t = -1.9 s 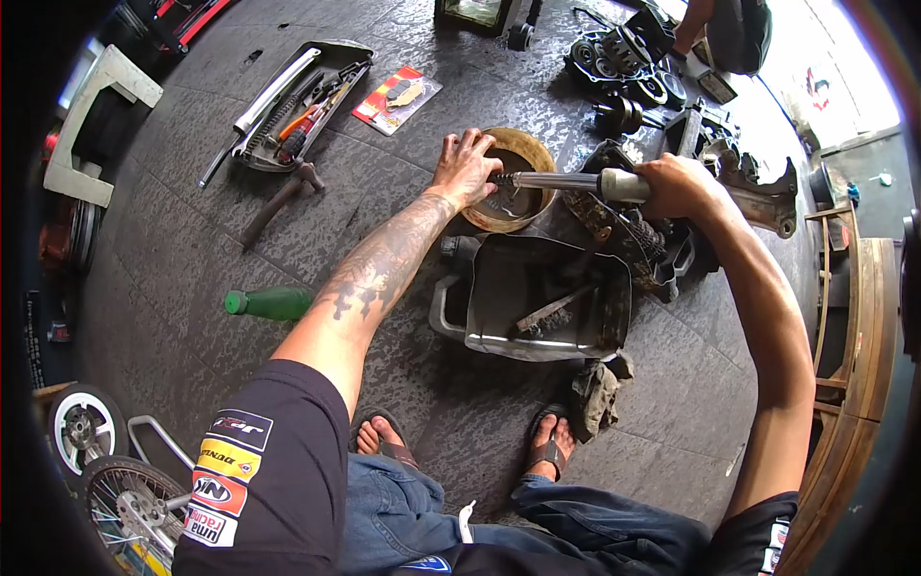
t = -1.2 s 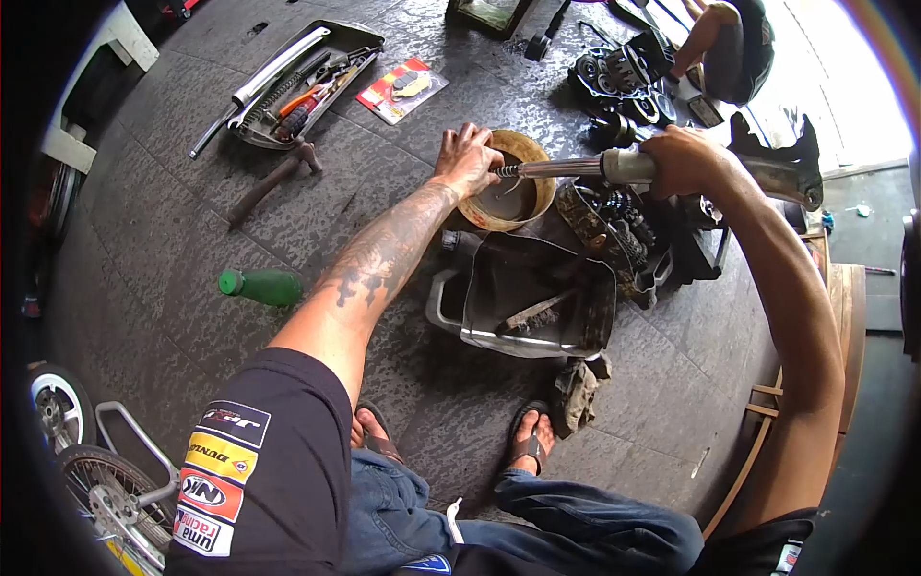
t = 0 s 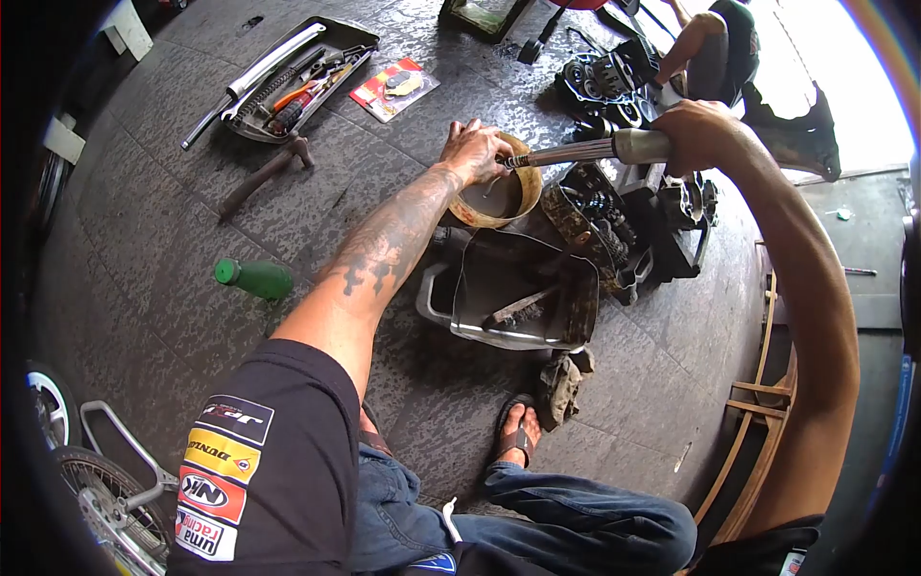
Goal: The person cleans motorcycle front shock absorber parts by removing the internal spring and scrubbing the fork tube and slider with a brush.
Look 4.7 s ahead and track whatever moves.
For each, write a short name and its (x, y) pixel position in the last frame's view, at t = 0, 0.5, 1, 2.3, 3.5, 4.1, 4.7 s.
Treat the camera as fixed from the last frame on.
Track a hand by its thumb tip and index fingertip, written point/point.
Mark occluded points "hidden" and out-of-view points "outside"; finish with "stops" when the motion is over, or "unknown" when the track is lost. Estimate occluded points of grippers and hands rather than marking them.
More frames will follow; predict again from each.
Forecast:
motorcycle front fork leg: (676, 144) (705, 142) (717, 143) (659, 179) (612, 226) stops
long metal coil spring: (514, 161) (526, 157) (529, 154) (509, 140) (488, 137) (483, 142) (500, 137)
left hand: (506, 177)/(510, 158) (506, 173)/(510, 157) (504, 169)/(508, 151) (502, 159)/(505, 141) (494, 152)/(484, 136) (490, 152)/(477, 133) (511, 138)/(493, 121)
right hand: (687, 171)/(670, 149) (712, 171)/(698, 145) (722, 169)/(709, 148) (651, 202)/(647, 182) (594, 241)/(591, 218) stops

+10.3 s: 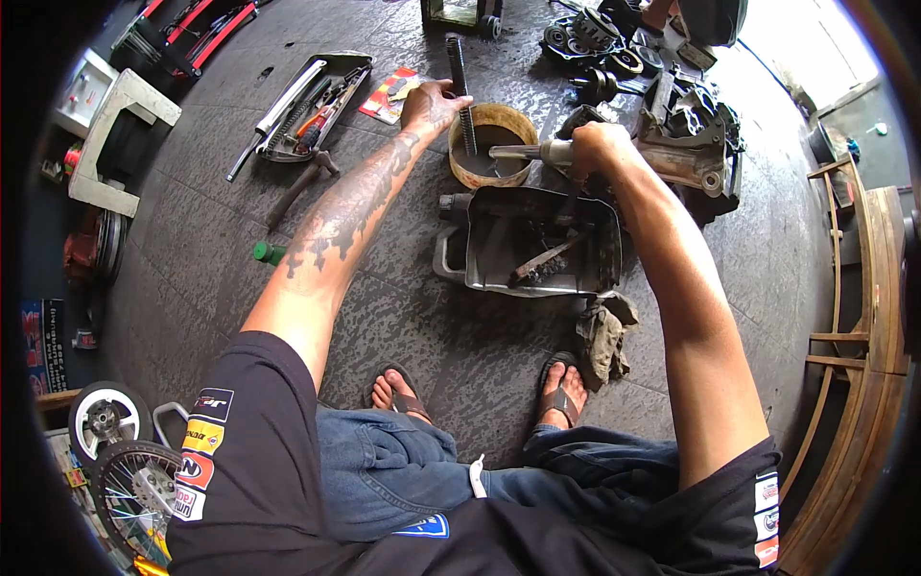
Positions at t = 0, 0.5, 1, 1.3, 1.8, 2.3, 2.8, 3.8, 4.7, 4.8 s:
motorcycle front fork leg: (603, 153) (603, 154) (603, 154) (603, 155) (604, 156) (610, 160) (606, 157) (602, 144) (556, 97) (564, 100)
long metal coil spring: (462, 98) (463, 99) (463, 100) (463, 100) (467, 102) (480, 114) (478, 118) (519, 251) (500, 263) (500, 263)
left hand: (472, 99)/(455, 91) (473, 100)/(455, 91) (472, 99)/(456, 93) (473, 99)/(454, 92) (481, 103)/(459, 94) (489, 115)/(474, 106) (485, 122)/(466, 116) (511, 251)/(531, 248) (496, 151)/(493, 141) (489, 158)/(491, 148)
right hand: (584, 180)/(589, 157) (587, 183)/(589, 158) (584, 185)/(590, 159) (583, 190)/(590, 160) (584, 190)/(591, 161) (591, 184)/(592, 163) (584, 185)/(584, 162) (582, 172)/(581, 152) (515, 137)/(536, 112) (513, 136)/(537, 112)

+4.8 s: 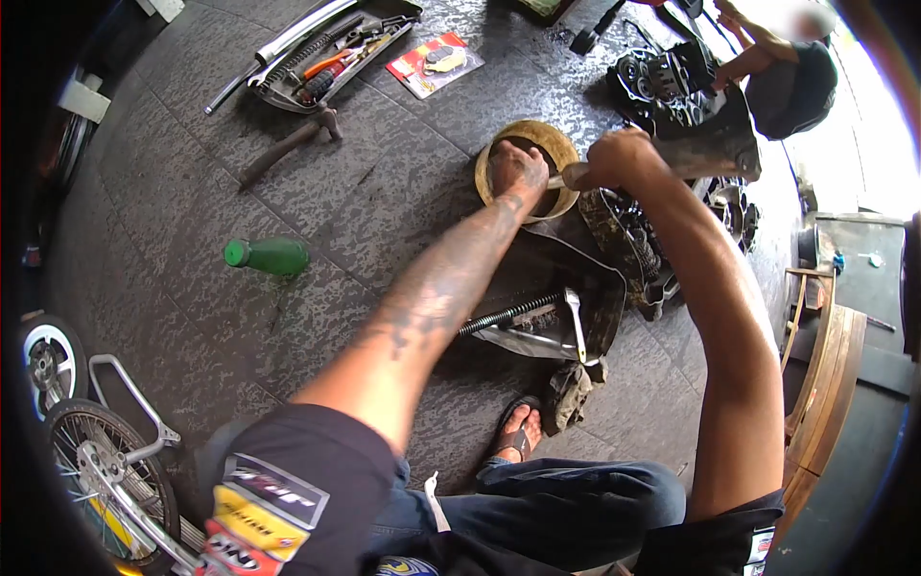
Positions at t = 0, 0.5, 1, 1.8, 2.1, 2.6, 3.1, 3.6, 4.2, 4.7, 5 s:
motorcycle front fork leg: (633, 164) (642, 192) (638, 194) (631, 184) (632, 188) (627, 204) (631, 186) (625, 178) (631, 203) stops
left hand: (522, 183)/(526, 170) (526, 163)/(558, 168) (524, 160)/(558, 166) (540, 167)/(568, 166) (538, 157)/(561, 167) (550, 160)/(567, 172) (557, 165)/(573, 169) (549, 165)/(566, 162) (550, 173)/(567, 175) (569, 181)/(565, 169) (583, 195)/(564, 168)
right hand: (574, 190)/(604, 168) (592, 202)/(616, 186) (593, 194)/(620, 188) (586, 189)/(608, 184) (591, 195)/(611, 179) (596, 210)/(598, 201) (577, 191)/(606, 185) (575, 186)/(599, 164) (772, 224)/(783, 203) (724, 209)/(734, 196) (724, 207)/(734, 198)

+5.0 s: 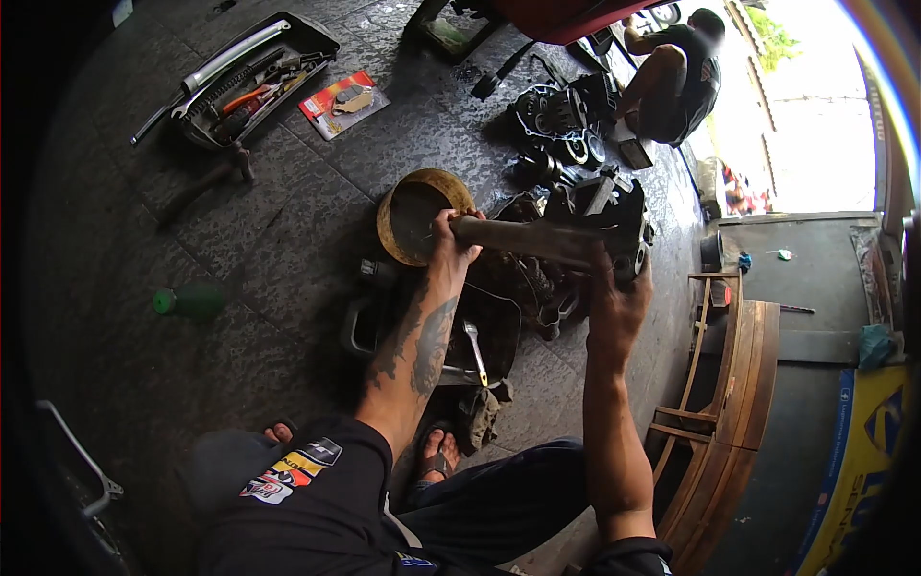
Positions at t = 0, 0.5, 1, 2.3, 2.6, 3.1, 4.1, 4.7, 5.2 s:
left hand: (476, 232)/(458, 208) (480, 239)/(463, 212) (451, 208)/(465, 210) (451, 209)/(463, 211) (451, 210)/(464, 212) (462, 219)/(458, 210) (454, 213)/(459, 208) (464, 223)/(457, 211) (468, 231)/(454, 208)
right hand: (600, 245)/(611, 234) (597, 245)/(610, 232) (595, 249)/(611, 231) (593, 251)/(607, 231) (591, 249)/(606, 232) (602, 249)/(618, 235) (582, 249)/(600, 236) (583, 254)/(601, 241) (587, 246)/(603, 233)

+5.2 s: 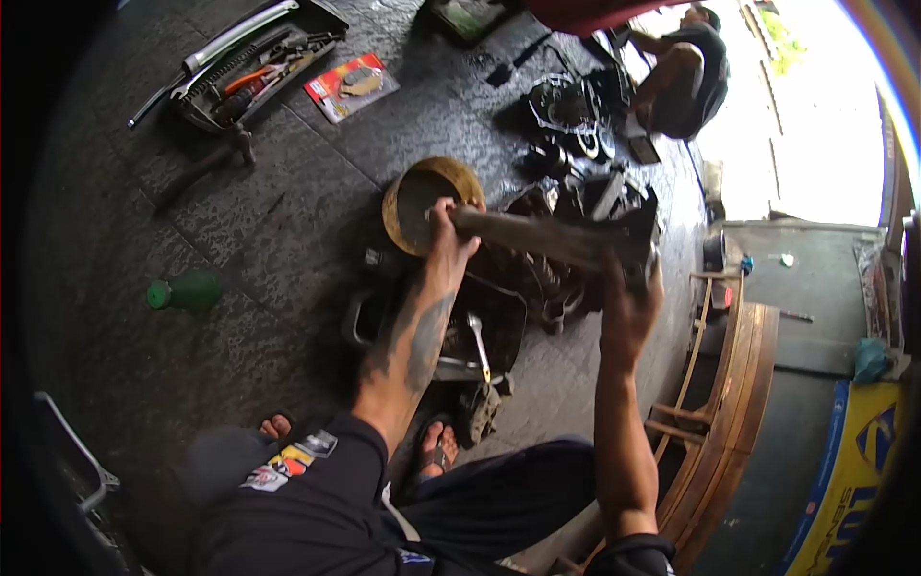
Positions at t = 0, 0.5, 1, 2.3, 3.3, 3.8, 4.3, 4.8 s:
motorcycle front fork leg: (520, 233) (516, 227) (525, 238) (511, 300) (502, 304) (513, 308) stops
left hand: (478, 223)/(463, 198) (472, 207)/(461, 196) (474, 224)/(453, 198) (466, 201)/(462, 223) (462, 197)/(452, 225) (470, 194)/(457, 213) (471, 192)/(459, 210) (474, 196)/(472, 221)
right hand: (606, 249)/(622, 236) (598, 248)/(612, 233) (599, 253)/(617, 234) (588, 385)/(598, 357) (563, 392)/(563, 394) (579, 434)/(585, 430) (596, 446)/(597, 444) (602, 428)/(595, 429)

